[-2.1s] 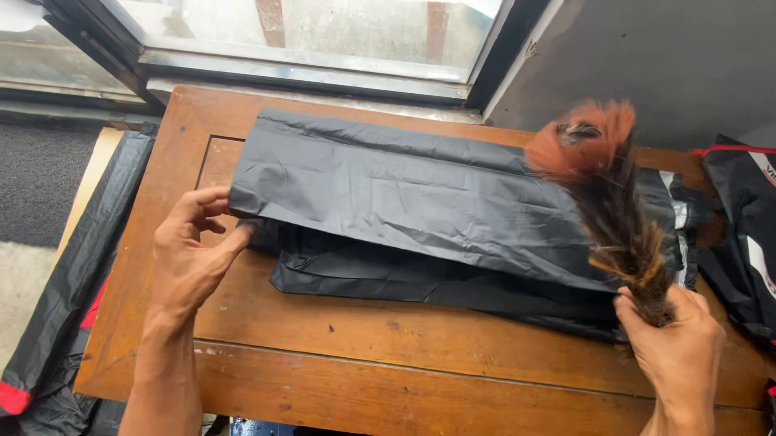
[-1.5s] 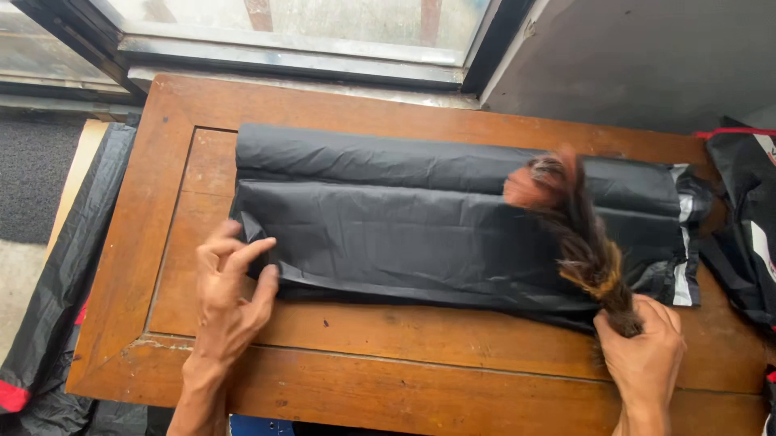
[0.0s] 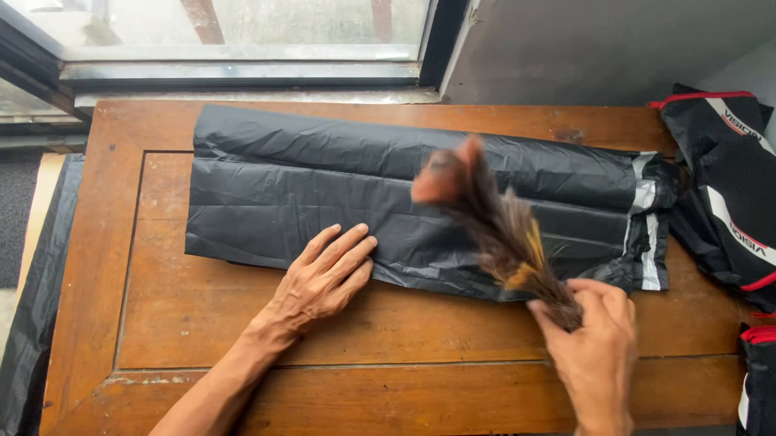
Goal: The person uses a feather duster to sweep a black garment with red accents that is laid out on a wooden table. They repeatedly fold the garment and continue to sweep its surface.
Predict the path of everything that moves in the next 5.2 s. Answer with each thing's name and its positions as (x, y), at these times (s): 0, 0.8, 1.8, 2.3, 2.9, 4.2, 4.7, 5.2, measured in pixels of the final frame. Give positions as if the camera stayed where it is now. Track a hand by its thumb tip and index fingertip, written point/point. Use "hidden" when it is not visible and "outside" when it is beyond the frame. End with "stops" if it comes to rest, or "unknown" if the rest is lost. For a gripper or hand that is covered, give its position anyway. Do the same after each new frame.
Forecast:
black garment with reflective stripe: (424, 206) (376, 239) (376, 254) (426, 238) (420, 229) (350, 235) (343, 226) (402, 224)
brown feather duster: (500, 230) (384, 320) (581, 215) (557, 208) (667, 246) (627, 189) stops
left hand: (363, 264)/(368, 265) (404, 298)/(435, 262) (487, 306)/(491, 211) (466, 263)/(465, 185) (449, 272)/(451, 178) (453, 299)/(452, 197) (444, 262)/(430, 169) (458, 270)/(450, 173)
right hand: (531, 309)/(561, 305) (463, 315)/(478, 323) (575, 294)/(581, 256) (562, 285)/(557, 250) (649, 283)/(663, 264) (460, 169)/(494, 133) (398, 199)/(418, 144) (501, 192)/(531, 150)

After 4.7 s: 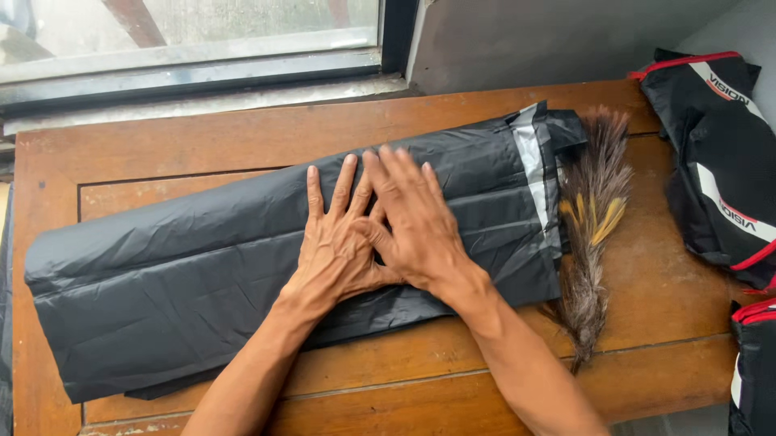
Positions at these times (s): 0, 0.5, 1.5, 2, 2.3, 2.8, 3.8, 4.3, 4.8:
black garment with reflective stripe: (303, 254) (371, 240) (393, 238) (384, 237) (375, 239) stops
brown feather duster: (592, 224) (592, 224) (665, 248) (717, 244) (465, 238) (599, 180) (603, 179) (604, 184) (589, 182)
left hand: (420, 278)/(395, 178) (435, 286)/(417, 181) (426, 271)/(414, 182) (468, 344)/(477, 239) (473, 323)/(466, 218) (468, 328)/(465, 213) stops
right hand: (360, 219)/(377, 154) (476, 193)/(505, 145) (638, 257)/(688, 221) (663, 341)/(709, 310) (474, 300)/(479, 266) (573, 242)/(582, 209) (587, 227)/(593, 196) (596, 235)/(596, 200) (582, 239)/(581, 204)

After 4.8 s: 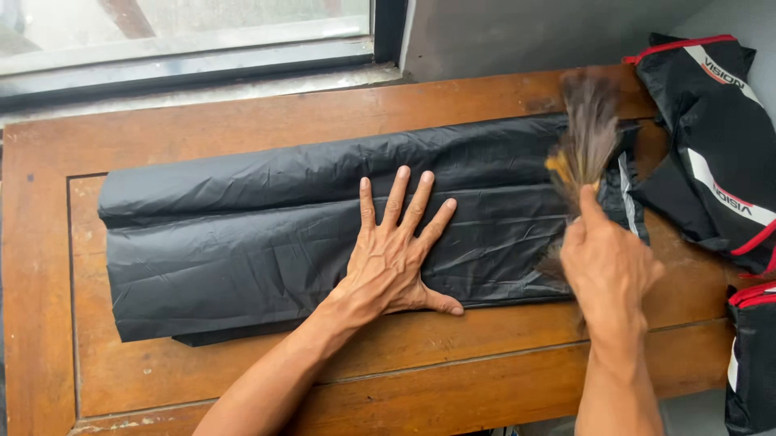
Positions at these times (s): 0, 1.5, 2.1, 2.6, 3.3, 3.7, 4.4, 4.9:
black garment with reflective stripe: (364, 230) (388, 222) (397, 227) (389, 232) (382, 241) (383, 239) (382, 253) (356, 243)
brown feather duster: (582, 163) (567, 158) (490, 169) (565, 188) stops
left hand: (463, 317)/(455, 200) (412, 282)/(359, 180) (416, 282)/(363, 181) (414, 288)/(362, 185) (413, 290)/(360, 184) (407, 283)/(365, 186) (385, 173)/(331, 128) (315, 205)/(258, 154)
right hand: (577, 223)/(575, 189) (563, 216)/(562, 183) (509, 222)/(499, 190) (409, 179)/(417, 135) (369, 181)/(382, 139) (375, 184)/(387, 140) (378, 187)/(382, 143) (367, 190)/(381, 142)

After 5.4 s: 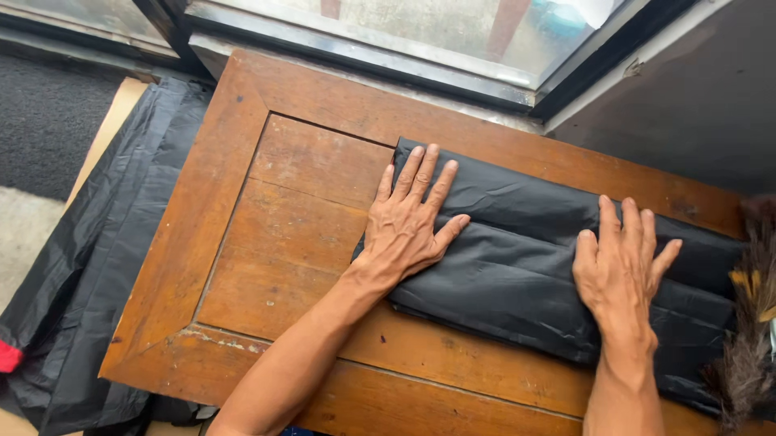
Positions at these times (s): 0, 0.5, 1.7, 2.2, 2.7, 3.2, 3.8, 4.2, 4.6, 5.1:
black garment with reflective stripe: (546, 266) (557, 266) (577, 271) (586, 271) (562, 255) (561, 260) (551, 260) (552, 259) (556, 260) (537, 252)
brown feather duster: (754, 303) (754, 303) (754, 303) (755, 291) outside (643, 280) (652, 281) (718, 272) (740, 319) (606, 299)
left hand: (468, 218)/(456, 161) (452, 219)/(449, 160) (484, 254)/(478, 196) (607, 326)/(618, 256) (606, 323)/(613, 253) (614, 331)/(608, 260) (611, 333)/(607, 252) (610, 328)/(611, 251) (614, 375)/(639, 291) (590, 350)/(609, 334)
right hand: (586, 231)/(606, 199) (432, 199)/(475, 157) (638, 312)/(680, 284) (693, 348)/(736, 324) outside (657, 362)/(656, 327) (667, 348)/(663, 318) (689, 349)/(706, 323) (723, 385)/(726, 356) (615, 379)/(628, 348)

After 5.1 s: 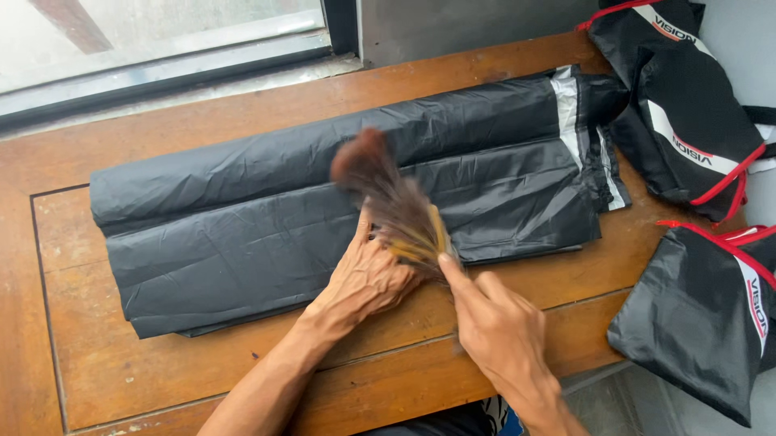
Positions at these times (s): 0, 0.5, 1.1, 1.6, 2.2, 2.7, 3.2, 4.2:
black garment with reflective stripe: (339, 203) (307, 221) (289, 235) (275, 241) (271, 241) (293, 231) stops
brown feather duster: (404, 220) (509, 185) (470, 173) (488, 159) (448, 163) (581, 157) (585, 177) (585, 177)
left hand: (430, 269)/(441, 245) (395, 304)/(390, 262) (425, 222)/(391, 150) (424, 225)/(390, 154) (425, 225)/(389, 154) (440, 216)/(404, 147) (418, 197)/(377, 136) (419, 198)/(379, 136)
right hand: (465, 283)/(457, 251) (521, 257)/(520, 224) (466, 267)/(477, 225) (489, 227)/(489, 191) (469, 245)/(467, 206) (585, 224)/(582, 192) (478, 173)/(506, 130) (393, 188)/(428, 122)

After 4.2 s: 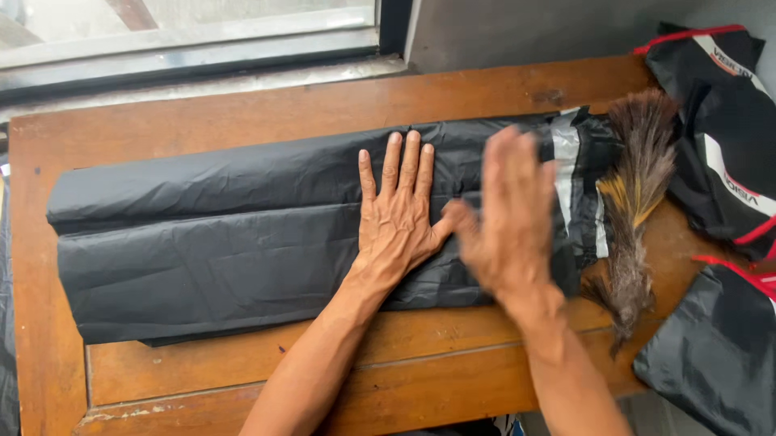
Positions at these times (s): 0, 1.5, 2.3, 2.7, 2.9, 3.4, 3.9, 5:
black garment with reflective stripe: (333, 228) (338, 226) (348, 232) (335, 230) (335, 233) (340, 232) (342, 231) (392, 217)
brown feather duster: (630, 208) (630, 208) (630, 208) (641, 199) (647, 201) (502, 189) (457, 196) (555, 166)
left hand: (462, 209)/(429, 143) (497, 302)/(516, 243) (523, 297)/(518, 281) (453, 225)/(430, 160) (453, 234)/(424, 160) (459, 257)/(423, 162) (459, 257)/(423, 164) (466, 264)/(440, 171)
right hand: (445, 199)/(488, 136) (603, 222)/(606, 201) (544, 237)/(551, 218) (630, 280)/(657, 247) (649, 287)/(676, 245) (533, 260)/(534, 226) (508, 254)/(503, 220) (542, 246)/(548, 206)

